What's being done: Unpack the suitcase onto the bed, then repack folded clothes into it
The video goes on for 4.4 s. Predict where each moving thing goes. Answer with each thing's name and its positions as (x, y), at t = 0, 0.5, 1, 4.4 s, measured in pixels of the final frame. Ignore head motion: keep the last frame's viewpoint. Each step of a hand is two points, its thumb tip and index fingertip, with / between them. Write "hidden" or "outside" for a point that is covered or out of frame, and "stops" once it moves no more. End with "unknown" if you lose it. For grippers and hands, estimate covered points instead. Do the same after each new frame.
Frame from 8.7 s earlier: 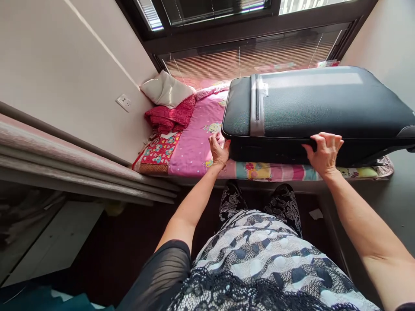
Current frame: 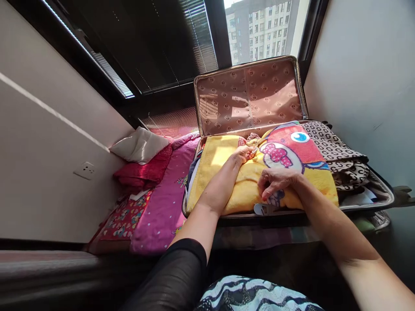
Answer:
right hand: (260, 201)/(266, 199) (255, 195)/(261, 196) (254, 190)/(262, 192) (191, 257)/(187, 238)

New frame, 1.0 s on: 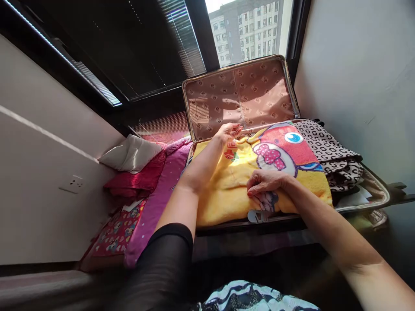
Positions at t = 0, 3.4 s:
left hand: (243, 120)/(243, 119) (133, 265)/(127, 255)
right hand: (247, 197)/(256, 197) (186, 270)/(182, 249)

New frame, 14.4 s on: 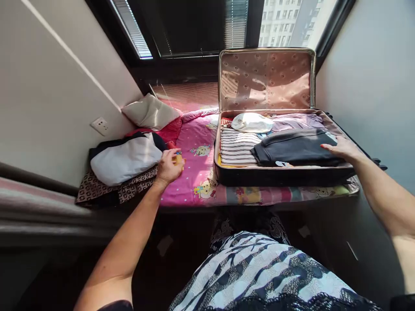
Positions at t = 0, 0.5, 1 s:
black folded garment: (297, 148) (302, 145) (310, 71)
left hand: (188, 160)/(183, 154) (258, 162)/(260, 152) (243, 143)/(232, 119)

